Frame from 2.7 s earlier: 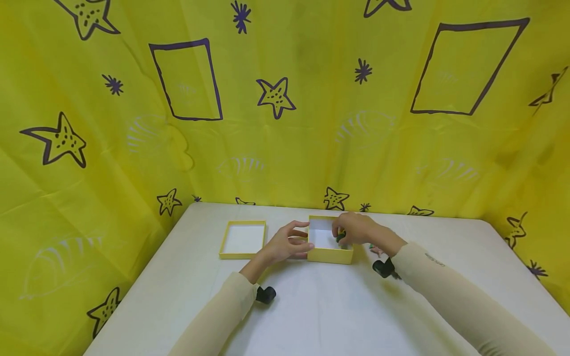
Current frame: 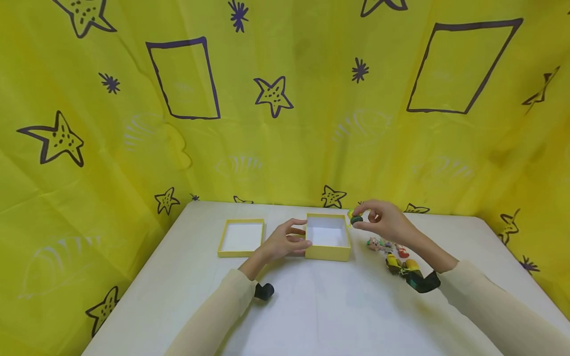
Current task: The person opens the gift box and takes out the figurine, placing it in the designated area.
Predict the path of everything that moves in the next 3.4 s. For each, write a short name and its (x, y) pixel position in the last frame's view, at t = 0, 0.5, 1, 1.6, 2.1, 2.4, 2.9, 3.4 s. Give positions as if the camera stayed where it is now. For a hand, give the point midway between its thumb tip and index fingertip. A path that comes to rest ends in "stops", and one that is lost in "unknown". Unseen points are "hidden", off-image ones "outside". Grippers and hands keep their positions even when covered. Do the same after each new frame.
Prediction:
small green and yellow figurine: (354, 218) (370, 231) (379, 245) (376, 255) (376, 260) stops
right hand: (359, 223) (374, 235) (382, 248) (380, 256) (379, 261) stops

